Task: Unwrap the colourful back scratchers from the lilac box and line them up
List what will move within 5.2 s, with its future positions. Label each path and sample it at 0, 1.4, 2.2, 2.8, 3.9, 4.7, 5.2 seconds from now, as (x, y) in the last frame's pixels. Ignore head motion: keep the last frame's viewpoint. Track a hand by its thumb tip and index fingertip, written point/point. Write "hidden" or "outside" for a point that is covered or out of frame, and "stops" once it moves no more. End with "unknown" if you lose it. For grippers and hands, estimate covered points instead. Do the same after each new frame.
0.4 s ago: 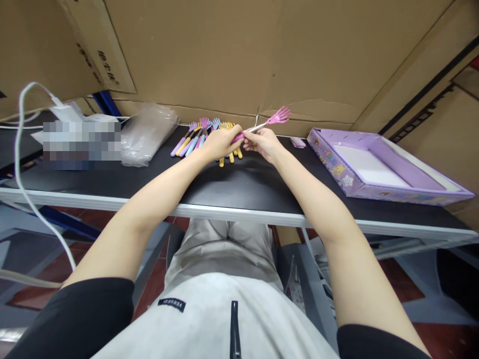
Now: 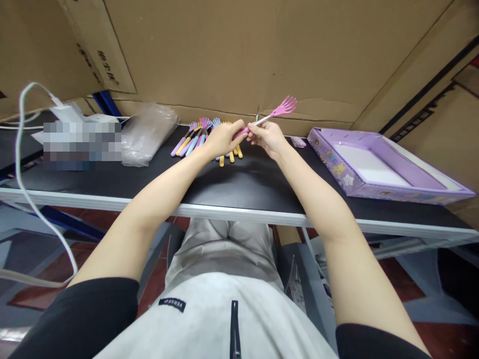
pink back scratcher with metal shaft: (272, 114) (277, 115) (279, 144) (288, 138) (257, 131) (258, 133) (279, 129)
pink handle grip: (241, 134) (245, 132) (243, 142) (243, 133) (238, 129) (238, 129) (221, 111)
left hand: (245, 135)/(241, 136) (243, 137)/(242, 137) (240, 142)/(238, 145) (237, 133)/(237, 138) (235, 128)/(234, 134) (234, 128)/(232, 133) (224, 111)/(220, 113)
right hand: (239, 119)/(249, 128) (250, 114)/(257, 123) (243, 145)/(244, 147) (245, 136)/(248, 140) (257, 133)/(258, 137) (256, 135)/(260, 140) (279, 133)/(278, 132)

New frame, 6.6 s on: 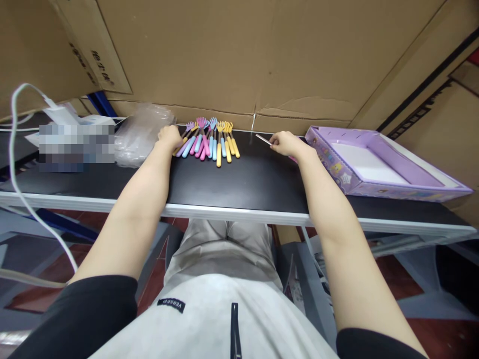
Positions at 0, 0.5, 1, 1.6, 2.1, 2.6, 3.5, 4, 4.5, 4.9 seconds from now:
pink back scratcher with metal shaft: (269, 143) (266, 144) (252, 142) (244, 137) (252, 136) (252, 135) (251, 143) stops
pink back scratcher with metal shaft: (200, 126) (200, 126) (200, 126) (200, 126) (200, 126) (200, 126) (213, 114) (268, 111) (273, 105) (274, 106)
pink handle grip: hidden hidden hidden hidden hidden hidden (210, 128) (241, 131) (247, 124) (249, 124)
left hand: (185, 143)/(178, 134) (182, 141)/(172, 135) (180, 141)/(172, 135) (181, 141)/(172, 133) (186, 139)/(172, 134) (184, 130)/(181, 127) (211, 131)/(209, 132) (242, 138)/(238, 138) (248, 128)/(235, 138) (249, 130)/(237, 139)
right hand: (273, 148)/(267, 147) (268, 147)/(262, 145) (257, 148)/(250, 148) (241, 151)/(240, 146) (245, 150)/(247, 146) (246, 148)/(245, 142) (247, 145)/(244, 136) (242, 113)/(247, 128) (247, 101)/(258, 120) (252, 100)/(262, 119)

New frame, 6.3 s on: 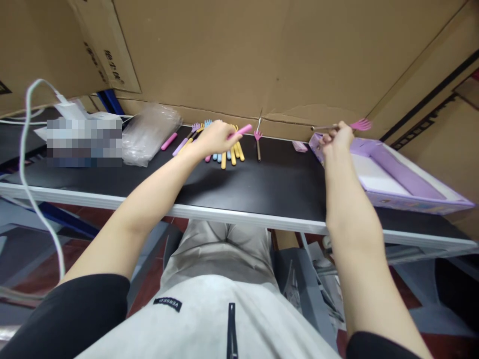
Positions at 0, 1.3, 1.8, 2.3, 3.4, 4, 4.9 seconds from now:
pink back scratcher with metal shaft: (342, 127) (261, 145) stops
pink handle grip: (242, 132) (177, 128) hidden hidden (172, 141) stops
purple back scratcher with metal shaft: (193, 131) (193, 131) (193, 131) (193, 131) (268, 114) (334, 127) (276, 145)
purple handle grip: (180, 148) (180, 148) (180, 148) (180, 148) (243, 135) (210, 126) hidden
left hand: (243, 135)/(234, 144) (179, 136)/(168, 130) (178, 139)/(168, 131) (188, 144)/(180, 136) (243, 140)/(238, 142) (213, 131)/(204, 135) (202, 117)/(185, 122)
right hand: (323, 122)/(323, 124) (261, 146)/(261, 144) (267, 142)/(265, 145) (266, 142)/(265, 144) (248, 105)/(255, 126) (335, 119)/(330, 123) (271, 144)/(273, 146)

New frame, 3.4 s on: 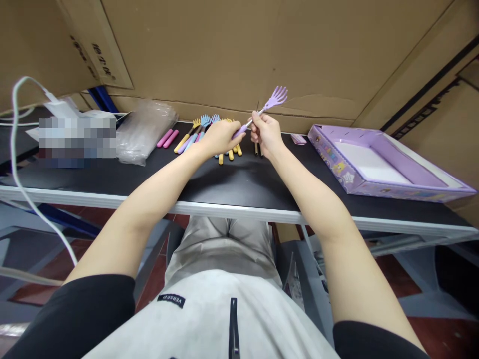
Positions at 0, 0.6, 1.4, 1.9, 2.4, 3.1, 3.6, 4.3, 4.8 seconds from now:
purple back scratcher with metal shaft: (266, 107) (335, 118) (275, 139) (263, 135) (265, 147) (265, 142) stops
purple handle grip: (241, 130) (207, 122) hidden hidden hidden hidden (175, 139) (175, 139) hidden
yellow back scratcher with metal shaft: (194, 127) (194, 127) (194, 127) (194, 127) (194, 127) (194, 127) (268, 115) (311, 107) (304, 119)
yellow handle grip: (181, 144) (181, 144) (181, 144) (181, 144) hidden hidden (238, 124) (223, 120) hidden
left hand: (242, 135)/(237, 137) (210, 127)/(202, 131) (199, 113)/(182, 119) (187, 124)/(181, 118) (192, 131)/(186, 125) unknown
right hand: (245, 97)/(253, 120) (336, 110)/(330, 114) (270, 138)/(272, 140) (260, 133)/(262, 136) (257, 140)/(257, 139) (255, 139)/(252, 140) (241, 110)/(242, 124) (308, 100)/(301, 108) (300, 106)/(291, 120)

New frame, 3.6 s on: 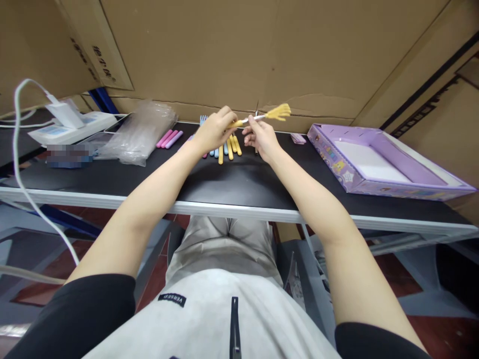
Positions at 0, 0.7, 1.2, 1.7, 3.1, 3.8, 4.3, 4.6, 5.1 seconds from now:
yellow back scratcher with metal shaft: (267, 115) (310, 106) (303, 118) (282, 134) (254, 137) (260, 128) (256, 132) stops
yellow handle grip: (237, 124) (222, 120) hidden hidden hidden hidden hidden hidden hidden
left hand: (234, 128)/(236, 124) (222, 121)/(217, 123) (189, 129)/(175, 125) (195, 137)/(182, 130) (195, 130)/(192, 128) (197, 137)/(189, 131) (197, 136)/(189, 132) (202, 136)/(189, 134) (198, 133)/(193, 130)
right hand: (241, 109)/(242, 124) (308, 99)/(300, 107) (299, 105)/(290, 119) (275, 129)/(278, 132) (261, 122)/(266, 120) (270, 134)/(270, 132) (261, 142)/(264, 139) (255, 143)/(263, 136) (251, 146)/(251, 137)

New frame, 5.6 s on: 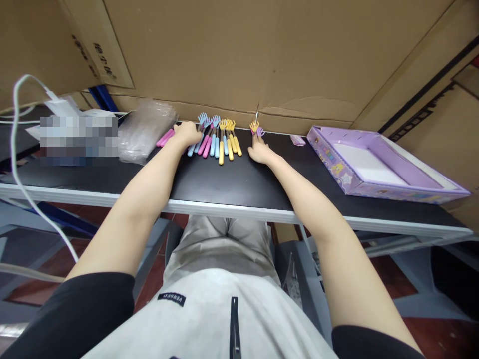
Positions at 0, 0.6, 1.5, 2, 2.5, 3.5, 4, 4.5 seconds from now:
blue back scratcher with metal shaft: (201, 122) (241, 104) (276, 112) (284, 101) (317, 97) (258, 134) (257, 129) hidden
blue handle grip: hidden (220, 123) (242, 124) (247, 114) (193, 99) hidden hidden hidden
left hand: (199, 134)/(194, 133) (220, 122)/(219, 121) (240, 129)/(235, 132) (245, 120)/(239, 123) (192, 98)/(188, 111) (198, 125)/(198, 122) (199, 126)/(199, 124) (198, 129)/(198, 127)
right hand: (249, 149)/(255, 134) (238, 127)/(240, 122) (247, 100)/(253, 122) (261, 88)/(264, 109) (309, 91)/(306, 105) (251, 132)/(256, 130) (248, 141)/(252, 139) unknown

